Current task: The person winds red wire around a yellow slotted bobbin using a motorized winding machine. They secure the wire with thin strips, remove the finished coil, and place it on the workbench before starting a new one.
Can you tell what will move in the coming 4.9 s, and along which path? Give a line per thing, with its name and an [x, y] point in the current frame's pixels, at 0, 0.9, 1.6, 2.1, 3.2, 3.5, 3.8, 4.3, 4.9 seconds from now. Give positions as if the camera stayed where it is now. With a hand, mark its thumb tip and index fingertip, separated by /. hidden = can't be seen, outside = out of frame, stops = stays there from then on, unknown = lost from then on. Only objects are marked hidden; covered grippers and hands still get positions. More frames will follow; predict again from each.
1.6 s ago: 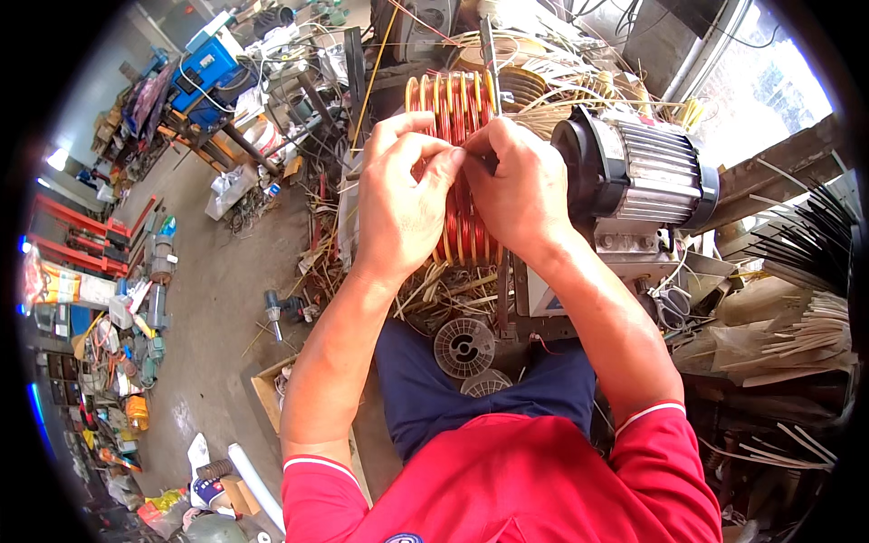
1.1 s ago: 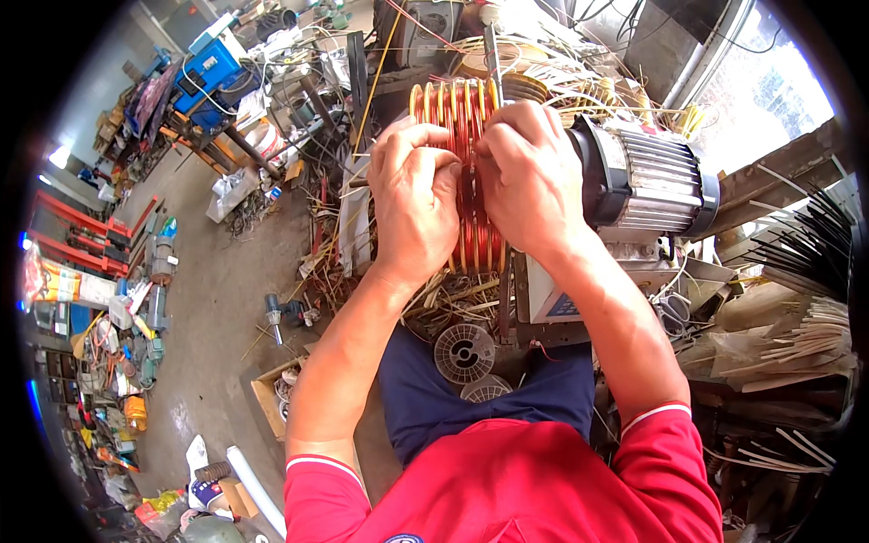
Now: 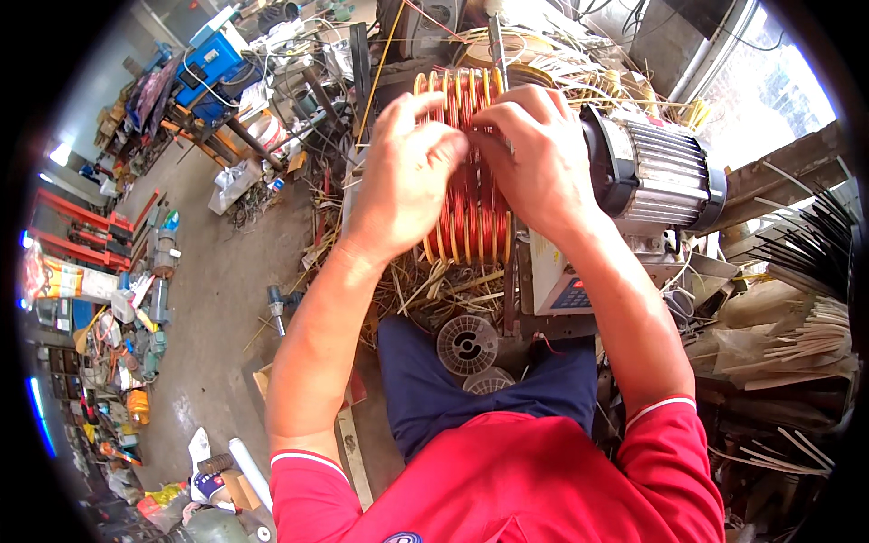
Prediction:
short red tie strip: hidden hidden hidden hidden [644, 207] [685, 210] [730, 265] [558, 314] [538, 166]
left hand: [459, 145]/[457, 133] [460, 144]/[460, 125] [412, 110]/[411, 99] [374, 137]/[379, 121] [394, 138]/[394, 126] [408, 143]/[404, 120] [562, 249]/[570, 210] [525, 325]/[526, 313] [466, 182]/[482, 156]
right hand: [487, 141]/[488, 126] [529, 298]/[538, 295] [613, 299]/[623, 295] [671, 262]/[670, 258] [646, 221]/[643, 217] [688, 212]/[686, 214] [744, 268]/[743, 270] [579, 315]/[599, 309] [554, 203]/[567, 207]

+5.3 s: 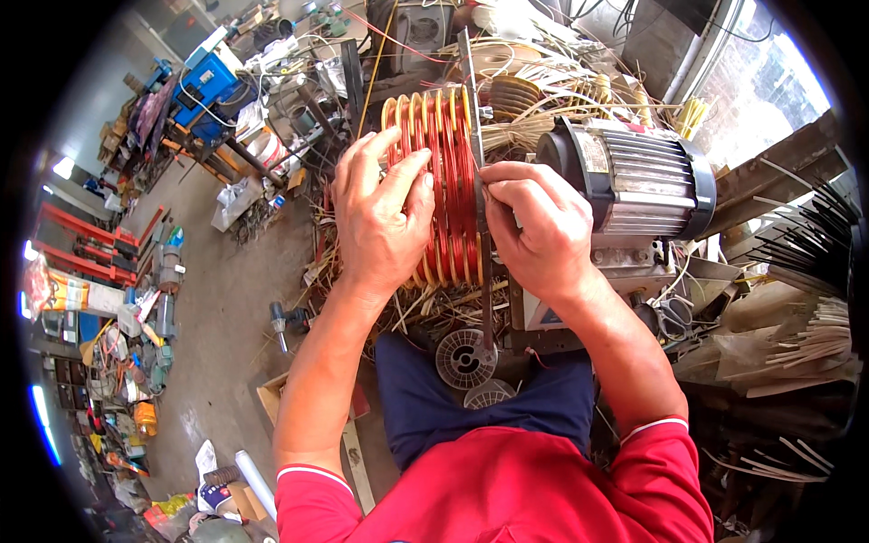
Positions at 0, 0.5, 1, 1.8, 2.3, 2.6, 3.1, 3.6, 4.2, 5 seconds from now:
short red tie strip: [475, 171] [468, 159] [477, 143] [445, 166] [451, 165] [449, 155] [455, 171] [449, 158] hidden hidden
left hand: [422, 180]/[423, 154] [426, 182]/[422, 162] [437, 185]/[433, 152] [436, 164]/[425, 163] [433, 174]/[433, 164] [450, 183]/[449, 171] [437, 181]/[439, 173] [440, 161]/[440, 147] [391, 180]/[396, 177] [299, 220]/[306, 207]
right hand: [493, 197]/[498, 193] [480, 171]/[490, 168] [488, 142]/[494, 147] [450, 179]/[459, 167] [466, 176]/[478, 174] [463, 158]/[467, 147] [474, 177]/[470, 164] [453, 191]/[461, 174] [518, 319]/[530, 296] [633, 228]/[634, 229]

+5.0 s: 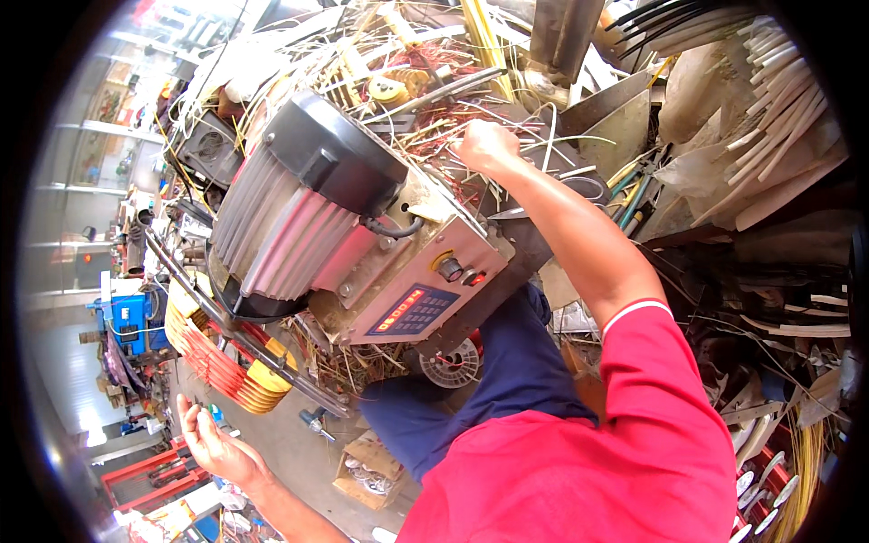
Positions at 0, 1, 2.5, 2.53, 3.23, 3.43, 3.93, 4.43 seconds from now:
long red tie strip: [452, 140] [403, 352] [270, 434] [269, 434] [249, 333] [224, 333] [225, 339] [207, 325]
left hand: [198, 417]/[194, 408] [386, 432]/[333, 397] [248, 418]/[253, 407] [244, 414]/[251, 404] [213, 351]/[200, 339] [214, 355]/[197, 342] [206, 337]/[200, 334] [206, 333]/[202, 329]
right hand: [468, 146]/[475, 144] [409, 338]/[423, 344] [289, 450]/[284, 461] [290, 450]/[285, 460] [241, 334]/[244, 332] [235, 332]/[240, 328] [217, 324]/[227, 318] [217, 330]/[209, 320]

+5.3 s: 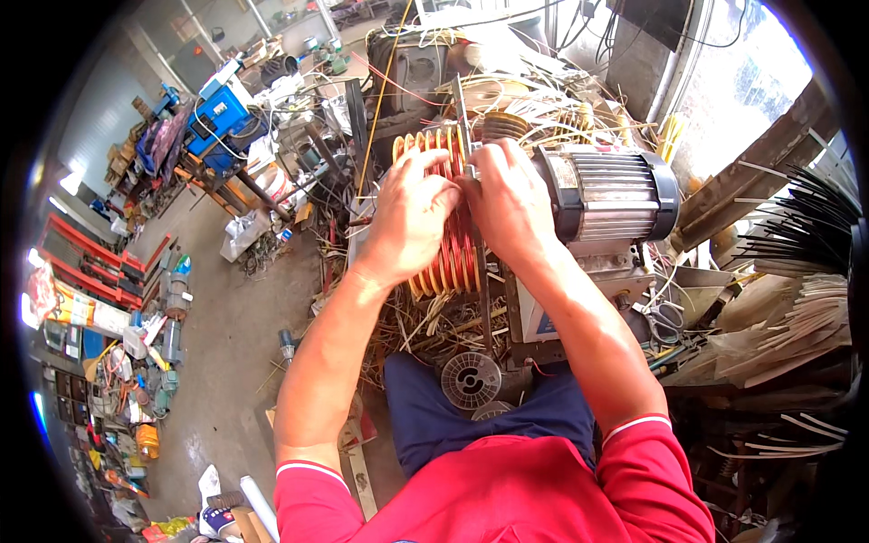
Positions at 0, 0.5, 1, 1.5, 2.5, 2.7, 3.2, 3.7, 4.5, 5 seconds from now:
metal scissors: [659, 319] [659, 319] [659, 319] [659, 319] [653, 331] [647, 359] [466, 297] [460, 269] [648, 326] [642, 312]
long red tie strip: [459, 178] [462, 189] [465, 181] [446, 173] [433, 187] [447, 190] [435, 186] [437, 186] hidden hidden
left hand: [444, 192]/[451, 184] [450, 188]/[449, 179] [455, 179]/[458, 166] [432, 190]/[437, 181] [426, 177]/[426, 173] [436, 176]/[436, 170] [422, 162]/[423, 155] [417, 162]/[415, 156] [538, 384]/[542, 379] [570, 397]/[572, 392]
right hand: [470, 185]/[478, 178] [474, 193]/[474, 187] [456, 207]/[472, 192] [468, 203]/[474, 186] [662, 346]/[668, 339] [627, 386]/[633, 377] [448, 325]/[446, 346] [439, 288]/[439, 308] [643, 327]/[656, 339] [586, 390]/[586, 379]

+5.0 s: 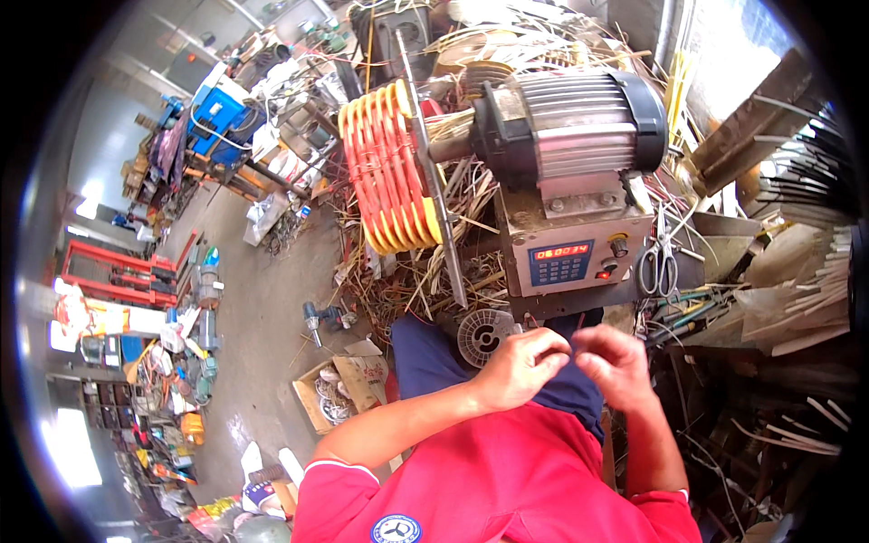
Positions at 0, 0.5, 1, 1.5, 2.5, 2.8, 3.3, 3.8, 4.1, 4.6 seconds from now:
red wire lead: hidden hidden hidden hidden hidden hidden [464, 296] [524, 314] [489, 362] [464, 304]
left hand: [562, 357]/[565, 351] outside/[419, 519] outside [423, 396]/[387, 406] [414, 336]/[405, 316] [435, 292]/[428, 263] [451, 287]/[452, 285] [422, 308]/[433, 311] [461, 394]/[459, 380] [446, 256]/[459, 252]
right hand: [583, 348]/[583, 336] [690, 240]/[686, 247] [654, 241]/[660, 241] [603, 302]/[605, 288] [469, 262]/[471, 229] [473, 280]/[484, 250] [472, 297]/[479, 284] [528, 305]/[525, 302] [504, 303]/[485, 304] [475, 346]/[469, 336]

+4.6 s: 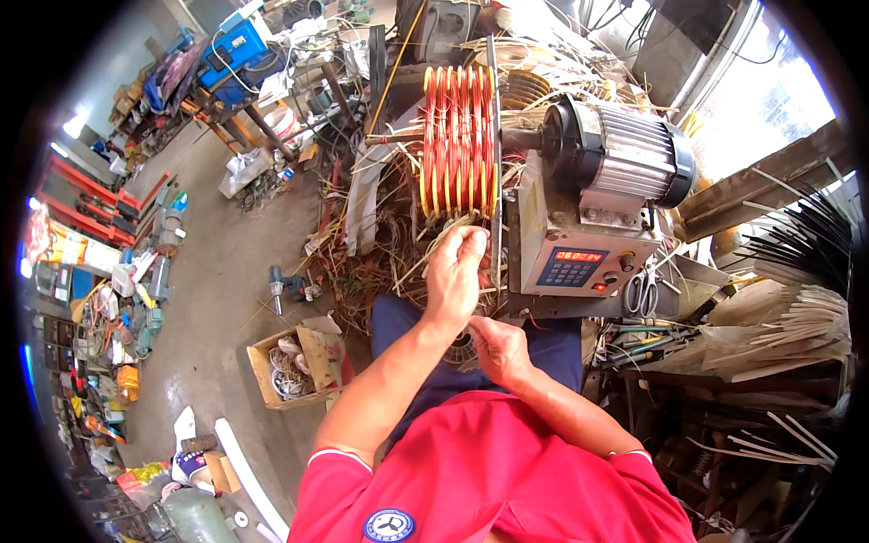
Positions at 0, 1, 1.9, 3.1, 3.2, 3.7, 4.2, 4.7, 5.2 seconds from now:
red wire lead: [478, 288] [417, 194] [415, 180] [400, 157] [396, 150] [385, 133] [439, 274] [433, 239] [497, 215]
left hand: [478, 236]/[487, 235] [397, 169]/[395, 161] [388, 149]/[400, 156] [348, 138]/[349, 142] [348, 136]/[353, 141] [325, 95]/[327, 101] [472, 395]/[472, 390] [444, 250]/[446, 238] [389, 377]/[392, 374]
right hand: [474, 332]/[470, 321] [498, 229]/[487, 239] [495, 230]/[484, 241] [488, 233]/[476, 242] [489, 233]/[478, 242] [484, 232]/[473, 241] [475, 295]/[454, 294] [425, 333]/[433, 321] [508, 240]/[501, 228]

